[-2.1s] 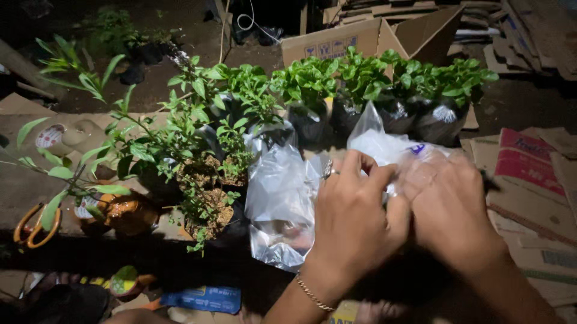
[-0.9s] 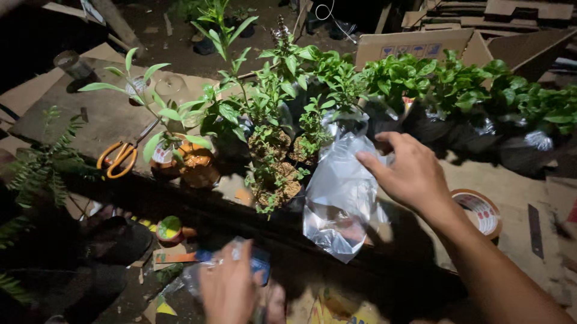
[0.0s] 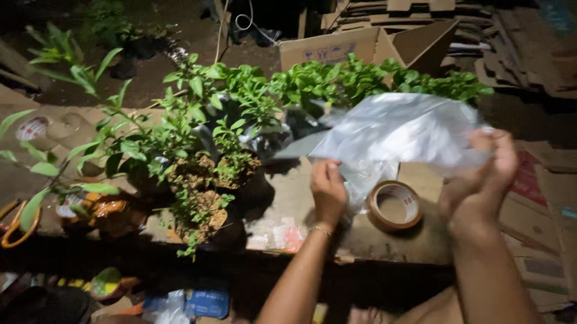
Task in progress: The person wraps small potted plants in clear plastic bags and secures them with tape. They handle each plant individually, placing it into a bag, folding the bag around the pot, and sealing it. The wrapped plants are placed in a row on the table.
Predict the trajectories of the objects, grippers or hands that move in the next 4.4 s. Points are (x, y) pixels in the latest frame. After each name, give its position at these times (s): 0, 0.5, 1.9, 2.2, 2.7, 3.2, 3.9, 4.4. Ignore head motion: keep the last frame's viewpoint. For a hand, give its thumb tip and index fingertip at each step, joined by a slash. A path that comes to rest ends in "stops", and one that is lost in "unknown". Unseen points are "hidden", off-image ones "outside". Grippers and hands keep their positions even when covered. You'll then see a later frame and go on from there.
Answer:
clear plastic bag: (401, 133) (366, 212) (340, 214) (337, 240) (311, 241) (299, 244) (298, 261) (267, 298)
left hand: (339, 164)/(336, 163) (294, 198)/(316, 198) (293, 205)/(283, 186) (320, 231)/(303, 198) (289, 229)/(296, 226) (283, 253)/(266, 227) (277, 255)/(268, 250) (235, 304)/(242, 304)
right hand: (482, 135)/(470, 140) (384, 179)/(377, 166) (386, 176)/(376, 186) (341, 196)/(340, 204) (325, 234)/(315, 208) (327, 245)/(305, 216) (320, 277)/(308, 246) (237, 242)/(253, 187)

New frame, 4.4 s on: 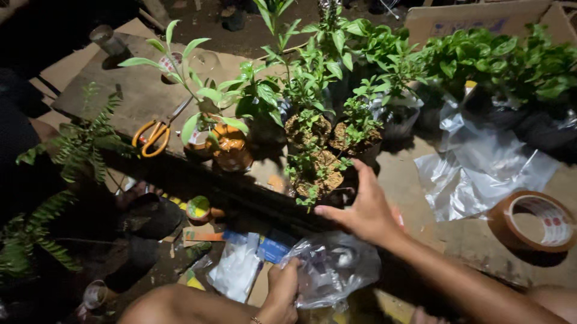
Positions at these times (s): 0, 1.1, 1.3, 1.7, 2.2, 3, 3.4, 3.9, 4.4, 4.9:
clear plastic bag: (332, 267) (434, 224) (375, 220) (380, 208) (374, 204) (393, 217) (382, 207) (400, 203) (404, 209) (393, 216)
small herb plant in black pot: (317, 177) outside (443, 177) (428, 178) (429, 181) (398, 188) (398, 182) (399, 183) (402, 197) (401, 180)
left hand: (298, 261)/(305, 264) (398, 185)/(391, 182) (378, 172)/(384, 172) (365, 180)/(381, 177) (353, 173)/(368, 188) (360, 197)/(352, 176) (350, 188)/(347, 194) (360, 166)/(368, 170) (354, 175)/(355, 181) (364, 178)/(368, 180)
right hand: (325, 206)/(353, 158) (555, 254)/(534, 197) (439, 213)/(428, 187) (407, 198)/(424, 175) (404, 190)/(415, 180) (438, 225)/(444, 194) (446, 178)/(438, 179) (435, 170)/(433, 177) (452, 184)/(442, 183) (437, 178)/(432, 180)

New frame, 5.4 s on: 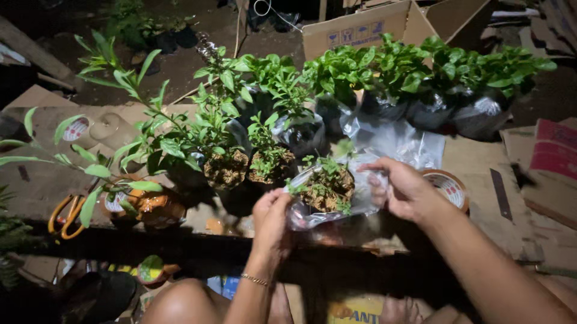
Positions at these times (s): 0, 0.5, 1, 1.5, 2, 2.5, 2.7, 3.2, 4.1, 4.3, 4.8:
clear plastic bag: (335, 209) (324, 203) (321, 208) (325, 210) (330, 206) (328, 203) (322, 199) (333, 201) (325, 205) (317, 208) (320, 207)
small herb plant in black pot: (326, 189) (325, 182) (328, 184) (330, 185) (324, 184) (324, 178) (323, 178) (326, 177) stops
left hand: (289, 193)/(290, 194) (263, 186)/(252, 173) (268, 195)/(272, 177) (276, 185)/(283, 186) (286, 191)/(284, 185) (278, 197)/(266, 184) (263, 186)/(262, 178) (282, 195)/(275, 184) (295, 220)/(267, 214) (319, 236)/(297, 230) (318, 221)/(312, 216)
right hand: (371, 165)/(359, 168) (372, 168)/(377, 158) (373, 165)/(365, 153) (349, 156)/(348, 163) (354, 160)/(352, 166) (365, 158)/(359, 158) (376, 155)/(363, 151) (372, 161)/(367, 152) (370, 177)/(365, 154) (351, 218)/(348, 188) (353, 211)/(366, 207)

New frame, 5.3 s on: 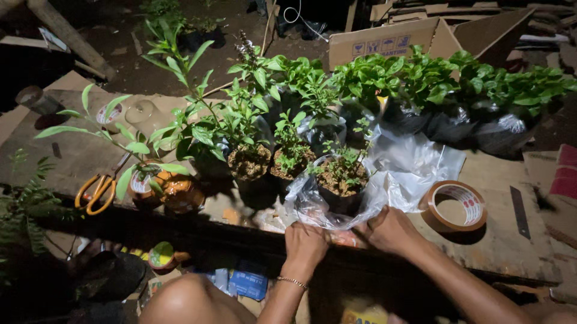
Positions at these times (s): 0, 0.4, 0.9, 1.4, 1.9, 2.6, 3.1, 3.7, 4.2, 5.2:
clear plastic bag: (334, 212) (329, 228) (328, 230) (339, 216) (334, 207) (329, 213) (333, 217) (339, 226) (340, 225) (334, 221)
small herb plant in black pot: (342, 180) (339, 199) (339, 195) (339, 195) (339, 189) (337, 195) (336, 195) (341, 199) (340, 199) (338, 195)
left hand: (322, 230)/(317, 235) (330, 239)/(321, 228) (234, 228)/(249, 236) (294, 186)/(285, 185) (284, 181)/(276, 160) (268, 177)/(266, 162) (290, 186)/(290, 186) (301, 209)/(301, 215) (300, 191)/(297, 194) (291, 183)/(290, 183)
right hand: (357, 222)/(362, 218) (353, 247)/(350, 229) (403, 197)/(395, 204) (379, 185)/(389, 183) (383, 155)/(382, 159) (368, 183)/(368, 188) (364, 173)/(357, 154) (363, 175)/(362, 180) (387, 172)/(383, 167) (359, 200)/(369, 156)

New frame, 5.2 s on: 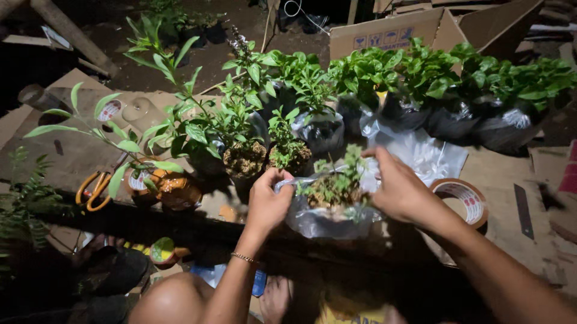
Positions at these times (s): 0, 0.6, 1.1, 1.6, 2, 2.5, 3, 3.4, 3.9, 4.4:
clear plastic bag: (332, 219) (338, 220) (352, 225) (353, 226) (360, 225) (361, 223) (353, 221) (334, 215) (339, 220) (339, 223)
left hand: (289, 181)/(288, 181) (310, 188)/(302, 177) (330, 216)/(300, 168) (337, 219)/(296, 163) (341, 220)/(296, 162) (343, 222)/(295, 161) (326, 207)/(298, 165) (283, 191)/(283, 165) (286, 191)/(295, 182) (288, 198)/(297, 186)
right hand: (358, 198)/(368, 153) (384, 192)/(383, 170) (375, 203)/(371, 186) (378, 206)/(367, 187) (381, 212)/(369, 195) (387, 196)/(385, 206) (375, 167)/(373, 165) (373, 166)/(372, 161) (380, 172)/(372, 168) (380, 176)/(372, 174)

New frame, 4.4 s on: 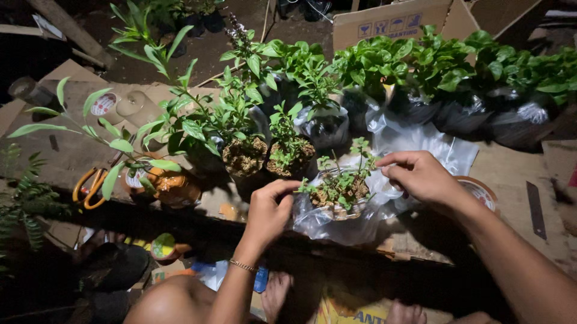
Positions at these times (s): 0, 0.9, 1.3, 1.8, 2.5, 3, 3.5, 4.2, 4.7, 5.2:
left hand: (290, 195)/(299, 183) (312, 205)/(303, 190) (303, 201)/(294, 193) (302, 186)/(302, 164) (307, 183)/(306, 163) (308, 188)/(309, 175) stops
right hand: (385, 171)/(377, 170) (376, 184)/(380, 192) (376, 181)/(381, 182) (407, 223)/(390, 205) (398, 206)/(400, 205) (395, 210)/(403, 212) (382, 242)/(382, 221) (387, 209)/(387, 195) (391, 201)/(389, 184) (393, 209)/(391, 180)

